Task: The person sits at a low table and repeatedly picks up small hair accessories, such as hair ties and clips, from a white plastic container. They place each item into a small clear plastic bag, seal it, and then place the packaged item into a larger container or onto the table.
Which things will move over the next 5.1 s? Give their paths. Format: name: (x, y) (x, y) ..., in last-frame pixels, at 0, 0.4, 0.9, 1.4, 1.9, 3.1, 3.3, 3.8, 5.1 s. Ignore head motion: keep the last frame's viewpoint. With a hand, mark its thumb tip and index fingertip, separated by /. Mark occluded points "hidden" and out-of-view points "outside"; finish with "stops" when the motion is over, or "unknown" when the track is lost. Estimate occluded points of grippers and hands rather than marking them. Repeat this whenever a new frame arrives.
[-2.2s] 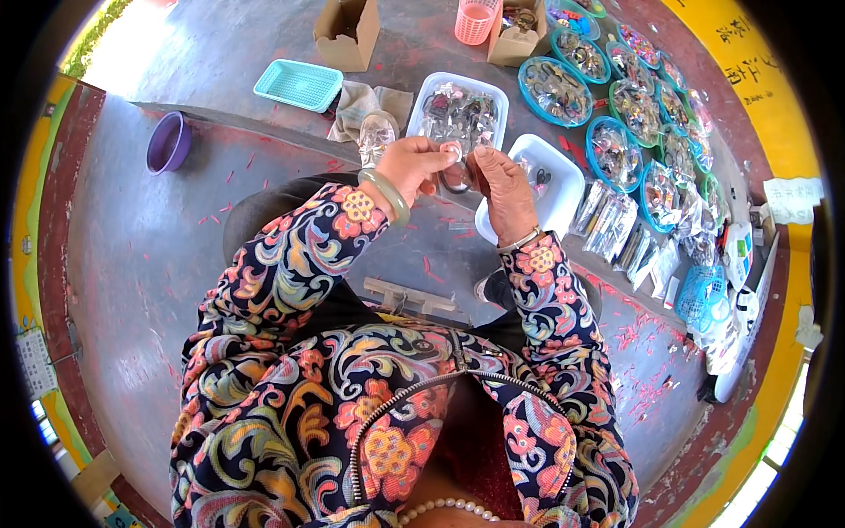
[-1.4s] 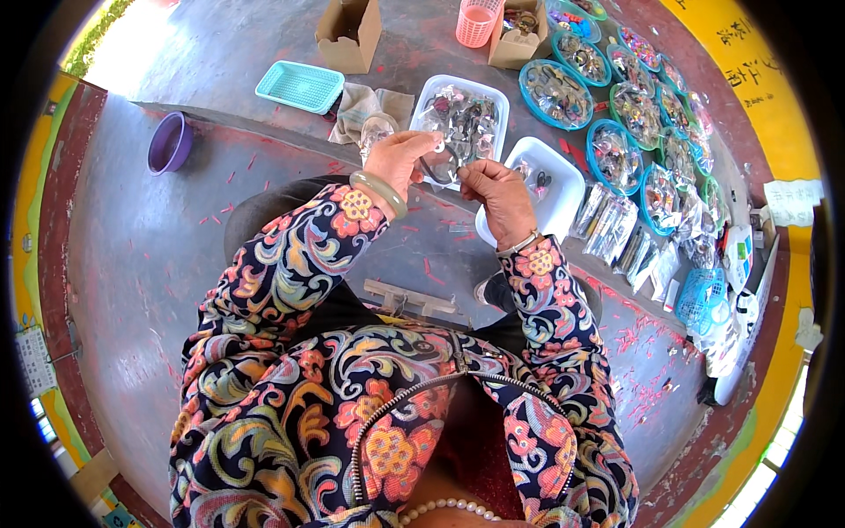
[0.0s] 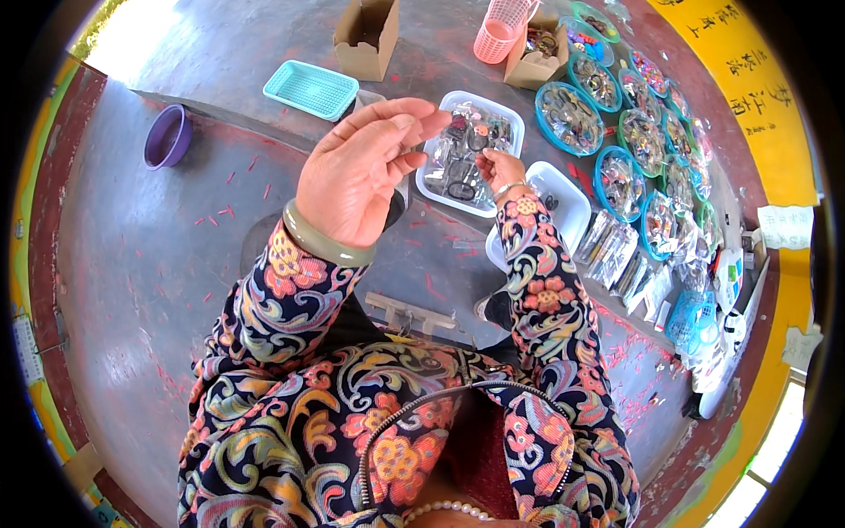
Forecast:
clear bag with black hair tie and pale charm: (481, 140) (467, 141) (518, 175) (518, 175) (518, 175) hidden hidden hidden hidden
clear bag with red hair clip: (520, 241) (520, 241) (520, 241) (517, 237) (577, 202) (576, 267) (584, 269) (578, 272) (559, 273)
left hand: (392, 124)/(420, 105) (396, 128)/(424, 116) (427, 143)/(455, 130) (436, 146)/(460, 138) (460, 167)/(478, 164) (486, 192)/(488, 189) (490, 198)/(492, 196) (486, 197)/(488, 198) (481, 202)/(484, 202)
right hand: (486, 149)/(484, 151) (481, 140)/(477, 142) (557, 217)/(555, 220) (507, 229)/(518, 237) (554, 186)/(553, 185) (502, 203)/(498, 205) (505, 202)/(501, 204) (502, 204)/(500, 205) (507, 198)/(501, 194)

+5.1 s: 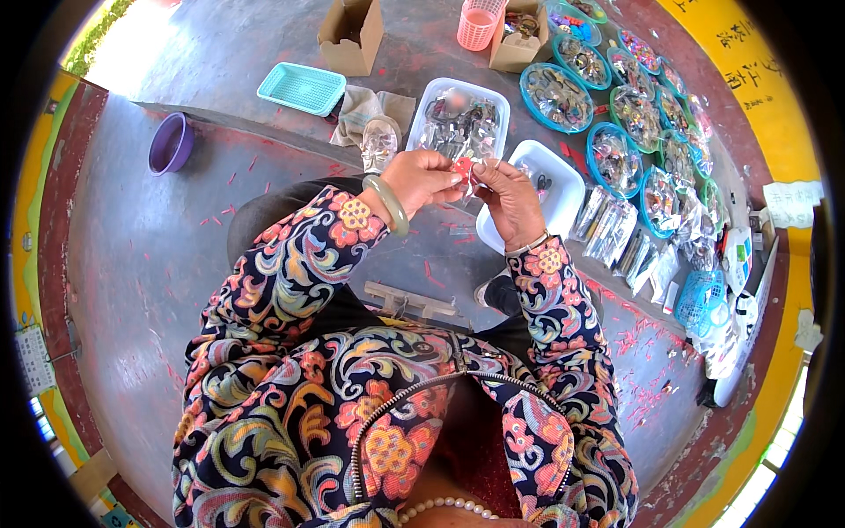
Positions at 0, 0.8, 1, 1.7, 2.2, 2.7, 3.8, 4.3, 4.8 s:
clear bag with red hair clip: (463, 172) (470, 172) (475, 162) (476, 165) (478, 165) (473, 164) (455, 155) (454, 162) (460, 157)
left hand: (457, 173)/(461, 173) (463, 170)/(463, 172) (458, 164)/(460, 167) (454, 162)/(452, 168) (451, 164)/(456, 165) (452, 161)/(453, 165) (455, 153)/(457, 152) (457, 164)/(455, 168) (460, 172)/(458, 171)
right hand: (483, 166)/(478, 164) (483, 165)/(479, 157) (493, 162)/(492, 155) (509, 152)/(497, 153) (513, 149)/(496, 151) (503, 155)/(489, 152) (477, 170)/(476, 167) (466, 178)/(467, 176) (477, 167)/(480, 167)

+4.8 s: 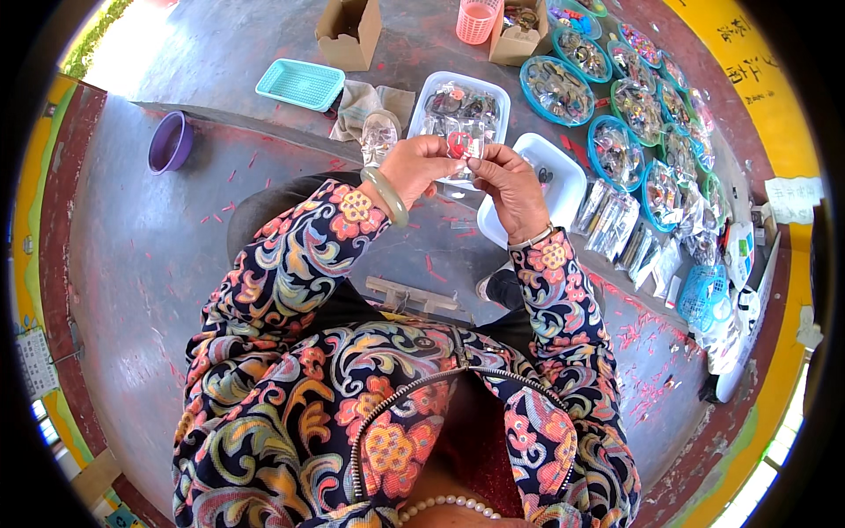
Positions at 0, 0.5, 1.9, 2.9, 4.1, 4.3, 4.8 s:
clear bag with red hair clip: (458, 149) (459, 151) (457, 163) (468, 169) (464, 180) (467, 159) (480, 156)
left hand: (459, 165)/(456, 164) (462, 165)/(462, 164) (453, 150)/(456, 155) (461, 159)/(467, 164) (464, 174)/(464, 175) (456, 170)/(454, 176) (442, 145)/(449, 165)
right hand: (476, 159)/(478, 159) (475, 163)/(476, 162) (501, 147)/(490, 152) (483, 162)/(479, 158) (476, 161)/(473, 158) (486, 165)/(489, 146) (500, 161)/(499, 157)

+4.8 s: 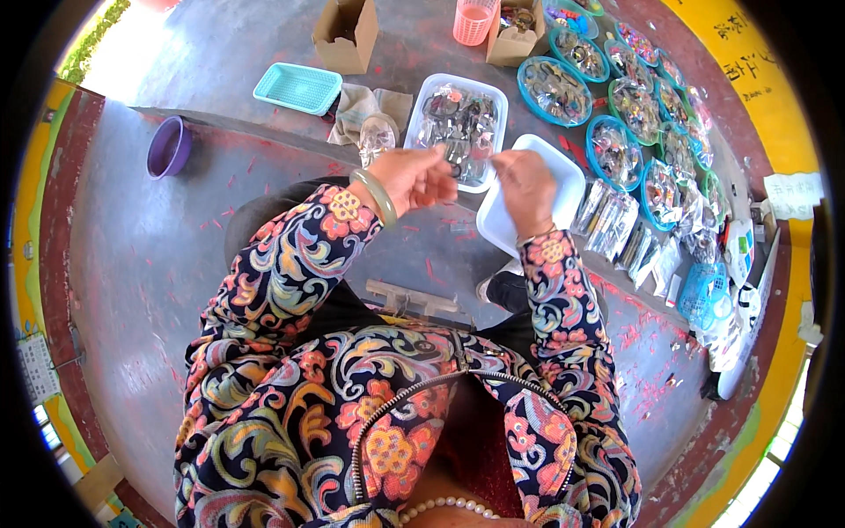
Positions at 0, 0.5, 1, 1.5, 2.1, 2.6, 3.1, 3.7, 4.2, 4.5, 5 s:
clear bag with brown hair clip: hidden hidden (517, 170) (518, 170) (517, 177) (522, 175) (496, 125) (460, 156) (464, 163) (454, 162) (469, 162)
black hair tie in clear wrapper: hidden hidden hidden hidden (508, 184) (516, 181) (512, 149) (475, 190) (501, 179) (528, 209) (504, 217)
left hand: (442, 149)/(448, 169) (427, 127)/(444, 138) (423, 127)/(441, 139) (443, 143)/(457, 159) (438, 148)/(452, 161) (447, 150)/(458, 164) (459, 140)/(465, 152) (464, 162)/(473, 155) (457, 169)/(465, 160) (450, 160)/(458, 158) (456, 163)/(463, 168)
right hand: (499, 164)/(498, 160) (488, 160)/(488, 161) (541, 155)/(537, 156) (516, 185)/(515, 179) (514, 187)/(519, 192) (519, 181)/(520, 191) (514, 155)/(518, 151) (480, 171)/(481, 159) (518, 167)/(515, 159) (524, 164)/(507, 170) (479, 170)/(475, 166)

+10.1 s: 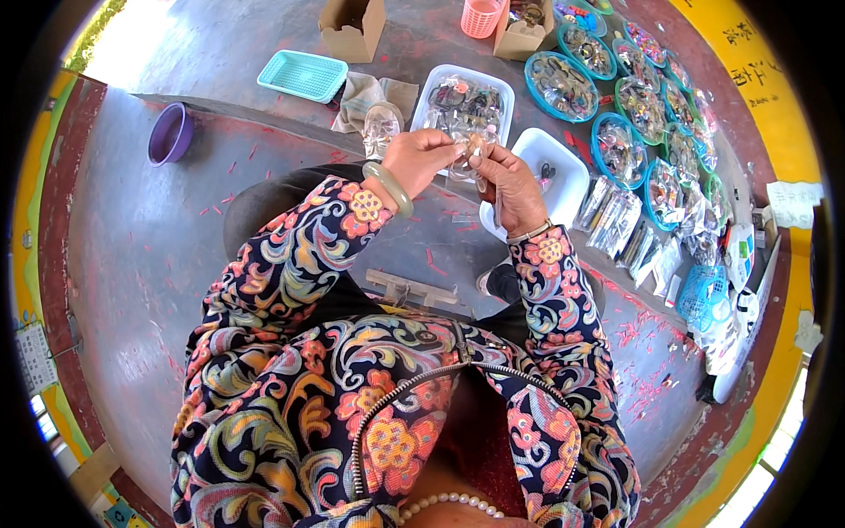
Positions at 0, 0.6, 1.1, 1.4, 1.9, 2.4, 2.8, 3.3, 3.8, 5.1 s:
clear bag with brown hair clip: (467, 150) (472, 136) (470, 139) (470, 136) (485, 148) (466, 141) hidden hidden hidden hidden
black hair tie in clear wrapper: (498, 207) (496, 206) (493, 204) (504, 199) (500, 179) (477, 163) (490, 167) (474, 122) (478, 146) (461, 132)
left hand: (458, 151)/(455, 155) (460, 151)/(456, 159) (461, 158)/(458, 168) (458, 153)/(458, 163) (413, 90)/(428, 99) (416, 94)/(430, 102) (459, 141)/(456, 150) (433, 124)/(443, 124) (450, 132)/(455, 133) (444, 141)/(451, 141)
right hand: (477, 160)/(474, 156) (478, 157)/(474, 159) (476, 164)/(477, 165) (487, 155)/(484, 152) (494, 158)/(493, 157) (475, 142)/(472, 144) (498, 125)/(490, 122) (516, 125)/(503, 128) (506, 139)/(497, 141) (473, 150)/(471, 153)

